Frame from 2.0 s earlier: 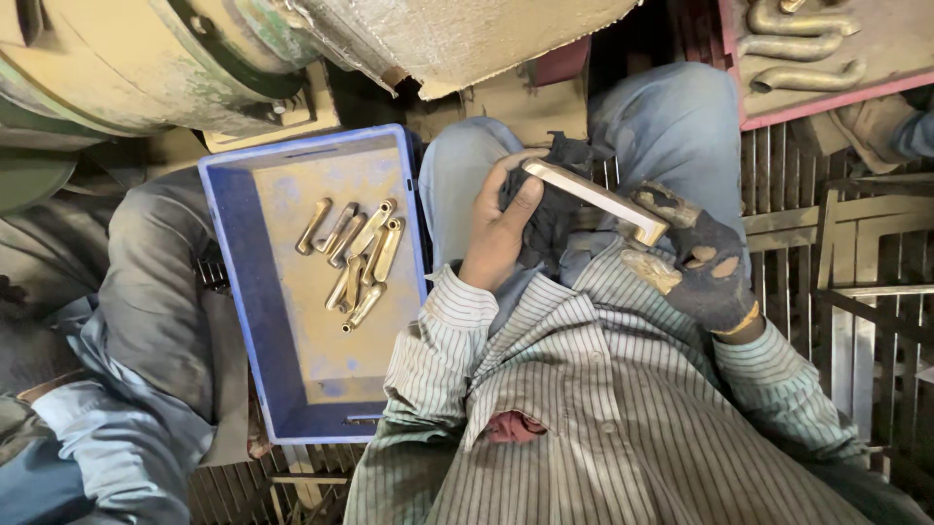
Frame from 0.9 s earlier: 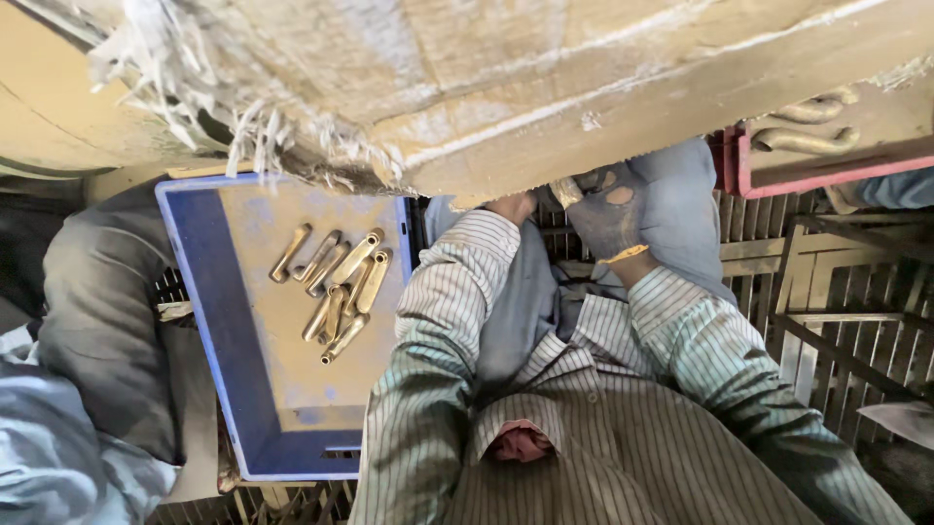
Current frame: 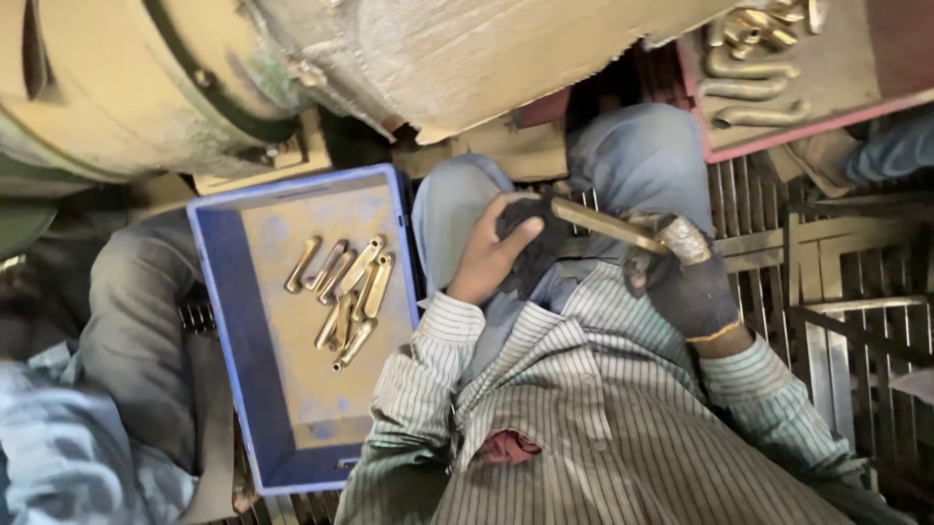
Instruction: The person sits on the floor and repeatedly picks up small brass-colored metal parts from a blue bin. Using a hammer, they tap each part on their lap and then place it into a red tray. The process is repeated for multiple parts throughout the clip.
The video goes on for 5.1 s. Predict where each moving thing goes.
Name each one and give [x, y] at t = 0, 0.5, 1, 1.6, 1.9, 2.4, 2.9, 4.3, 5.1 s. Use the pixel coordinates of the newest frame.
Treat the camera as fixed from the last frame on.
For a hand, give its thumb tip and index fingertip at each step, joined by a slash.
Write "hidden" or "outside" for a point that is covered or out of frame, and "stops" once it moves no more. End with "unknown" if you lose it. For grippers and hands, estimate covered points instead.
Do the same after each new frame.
brass lever handle: [607, 225] [600, 238] [566, 157] [573, 156] [568, 152] [556, 138] [575, 227] [556, 155] [568, 154]
dark cloth rag: [534, 236] [546, 253] [539, 193] [540, 200] [538, 199] [530, 185] [538, 242] [534, 190] [539, 196]
left hand: [539, 223]/[538, 202] [550, 219]/[557, 206] [529, 149]/[533, 142] [517, 160]/[523, 157] [519, 155]/[523, 150] [515, 135]/[532, 138] [518, 212]/[525, 191] [522, 142]/[532, 138] [517, 151]/[524, 148]
right hand: [669, 227]/[633, 227] [632, 280]/[647, 238] [573, 182]/[597, 158] [552, 160]/[567, 145] [544, 154]/[558, 136] [536, 145]/[549, 136] [638, 258]/[631, 210] [558, 179]/[580, 166] [548, 160]/[563, 146]

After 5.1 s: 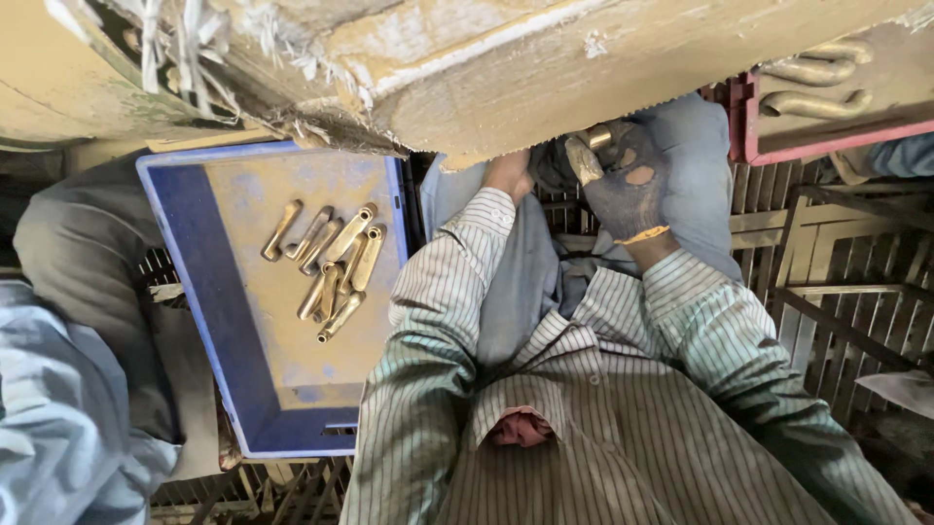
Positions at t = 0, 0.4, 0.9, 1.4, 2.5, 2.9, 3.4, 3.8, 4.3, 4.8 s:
brass lever handle: [595, 137] [591, 132] [564, 150] [606, 269] [357, 233] [328, 307] stops
brass lever handle: hidden hidden hidden hidden hidden outside outside outside outside [909, 16]
dark cloth rag: [549, 166] [548, 167] [536, 184] [556, 283] [356, 275] [395, 216] [367, 216] [356, 220] [357, 218] [400, 221]
left hand: [530, 113]/[537, 109] [532, 111]/[536, 105] [523, 128]/[536, 118] [536, 258]/[542, 219] [328, 264]/[339, 252] [411, 219]/[389, 212] [385, 210]/[361, 208] [370, 212]/[354, 213] [371, 211]/[357, 209] [427, 229]/[394, 209]
right hand: [573, 146]/[592, 130] [568, 139]/[586, 124] [583, 171]/[605, 158] [642, 288]/[675, 232] [676, 212]/[681, 187] [757, 70]/[777, 54] [700, 50]/[684, 22] outside outside [759, 124]/[773, 103]

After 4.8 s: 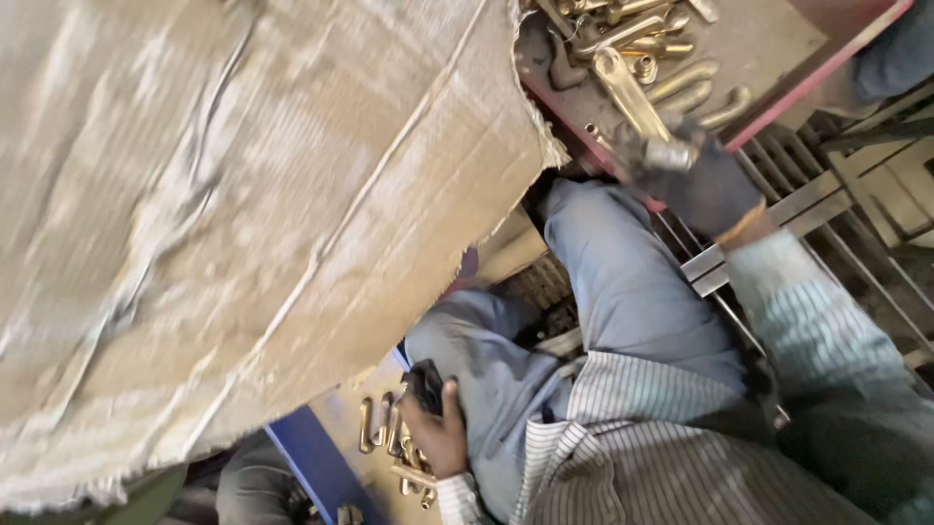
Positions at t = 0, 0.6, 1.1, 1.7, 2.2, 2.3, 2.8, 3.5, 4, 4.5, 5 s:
brass lever handle: [632, 96] [566, 388] [543, 384] [510, 269] [522, 258] [520, 258] [515, 299] [506, 385] [528, 409] [541, 403] [506, 303]
dark cloth rag: [425, 388] [508, 353] [522, 355] [523, 281] [540, 277] [538, 277] [538, 279] [503, 363] [511, 382] [525, 373] [521, 300]
left hand: [446, 385]/[419, 380] [519, 352]/[515, 318] [509, 338]/[513, 312] [494, 254]/[499, 241] [501, 256]/[504, 248] [503, 257]/[498, 247] [496, 257]/[496, 247] [486, 349]/[482, 325] [508, 371]/[503, 347] [520, 360]/[522, 331] [499, 272]/[507, 257]
right hand: [639, 182]/[634, 164] [604, 388]/[587, 359] [609, 374]/[607, 330] [529, 276]/[534, 254] [512, 271]/[519, 253] [510, 270]/[518, 253] [513, 266]/[517, 254] [579, 371]/[571, 324] [593, 388]/[580, 354] [604, 408]/[596, 383] [539, 326]/[549, 304]

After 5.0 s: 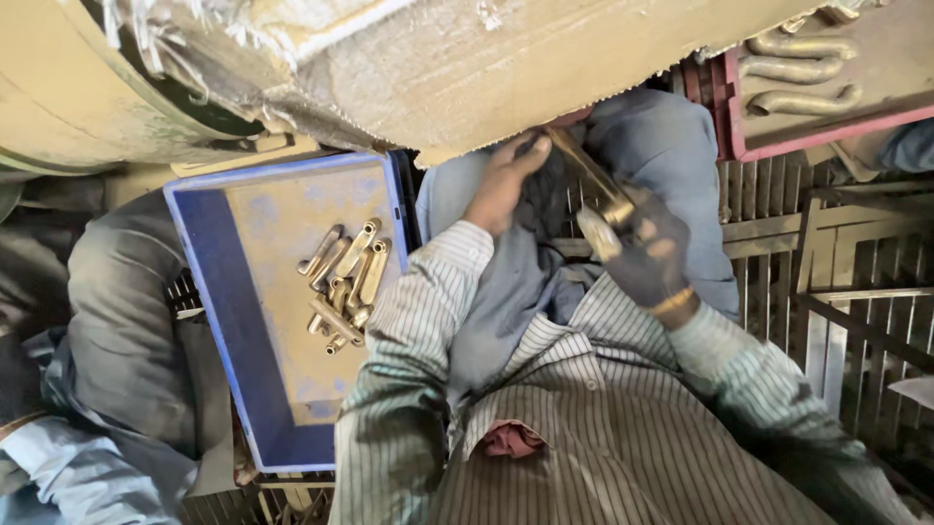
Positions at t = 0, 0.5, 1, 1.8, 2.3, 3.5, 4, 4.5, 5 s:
brass lever handle: [588, 171] [583, 159] [580, 178] [575, 216] [586, 254] [305, 266] stops
dark cloth rag: [543, 190] [540, 190] [541, 191] [522, 233] [524, 271] [352, 276] [417, 225] [402, 229] [401, 226]
S-shaped brass spout: hidden hidden hidden hidden hidden outside outside outside [895, 33]
left hand: [543, 147]/[549, 137] [526, 136]/[529, 128] [515, 139]/[516, 128] [515, 200]/[520, 177] [526, 257]/[525, 220] [332, 260]/[335, 255] [444, 228]/[413, 204] [430, 228]/[401, 212] [426, 223]/[403, 210]
right hand: [586, 215]/[611, 197] [553, 159]/[573, 142] [548, 150]/[556, 139] [599, 265]/[612, 213] [625, 297]/[623, 240] [644, 194]/[646, 170] outside [754, 44]/[764, 34] [810, 83]/[831, 71]

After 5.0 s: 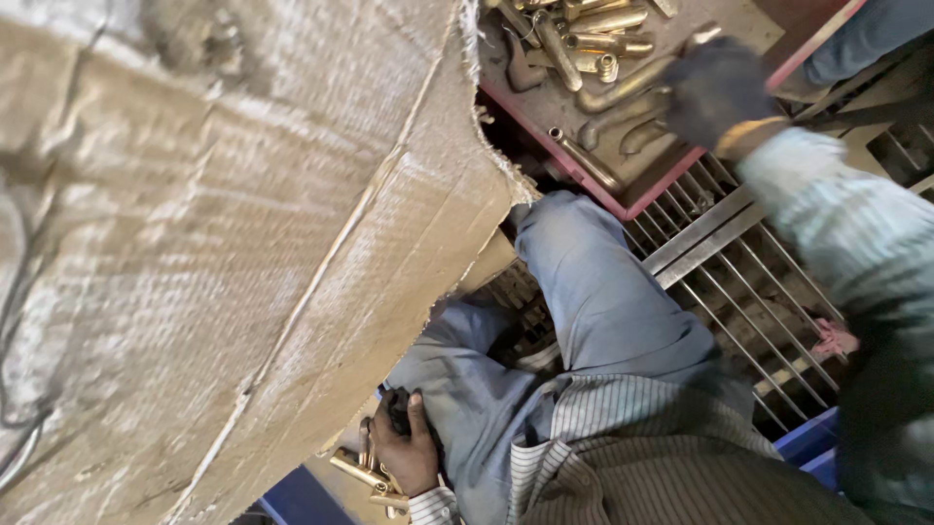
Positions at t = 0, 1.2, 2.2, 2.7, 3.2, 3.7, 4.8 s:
brass lever handle: [559, 52] [577, 352] [498, 281] [509, 268] [494, 274] [477, 281] [515, 339]
dark cloth rag: [398, 411] [497, 373] [497, 294] [510, 291] [510, 296] [488, 299] [491, 354]
S-shaped brass spout: [689, 47] [686, 79] stops
left hand: [416, 398]/[395, 394] [496, 375]/[479, 345] [465, 269]/[466, 255] [472, 263]/[472, 254] [464, 266]/[469, 255] [449, 270]/[459, 257] [471, 324]/[476, 301]
right hand: [657, 108]/[669, 90] [625, 371]/[606, 336] [495, 321]/[497, 303] [477, 305]/[480, 285] [484, 293]/[488, 279] [479, 315]/[478, 300] [546, 387]/[546, 357]

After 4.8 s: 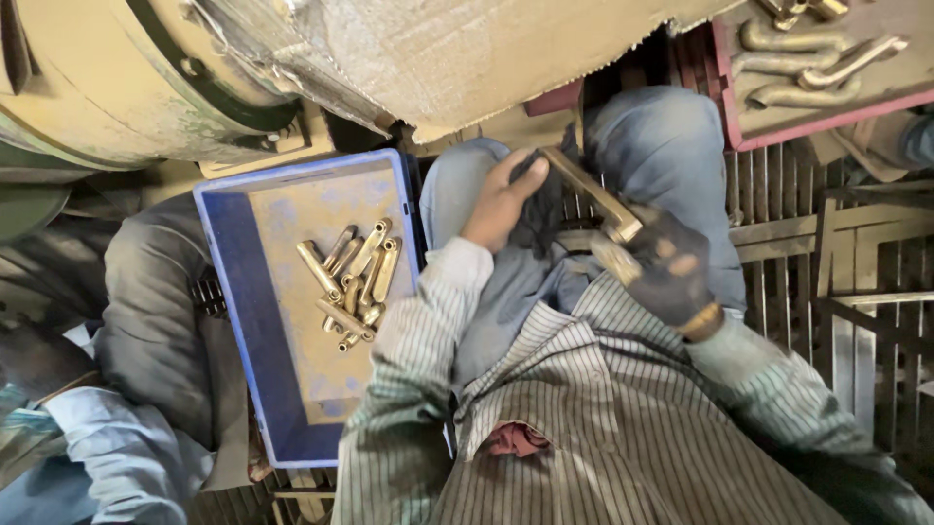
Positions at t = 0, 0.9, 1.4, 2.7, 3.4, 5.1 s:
brass lever handle: [590, 191] [569, 131] [606, 215] [585, 152] [584, 147] [408, 218]
dark cloth rag: [537, 209] [538, 170] [538, 224] [549, 185] [547, 186] [406, 268]
left hand: [542, 166]/[551, 154] [519, 114]/[536, 113] [548, 208]/[551, 193] [527, 146]/[537, 151] [529, 139]/[532, 130] [379, 249]/[374, 234]
right hand: [597, 245]/[616, 216] [539, 131]/[550, 120] [659, 228]/[630, 216] [571, 164]/[588, 144] [554, 146]/[572, 134] [595, 251]/[598, 228]

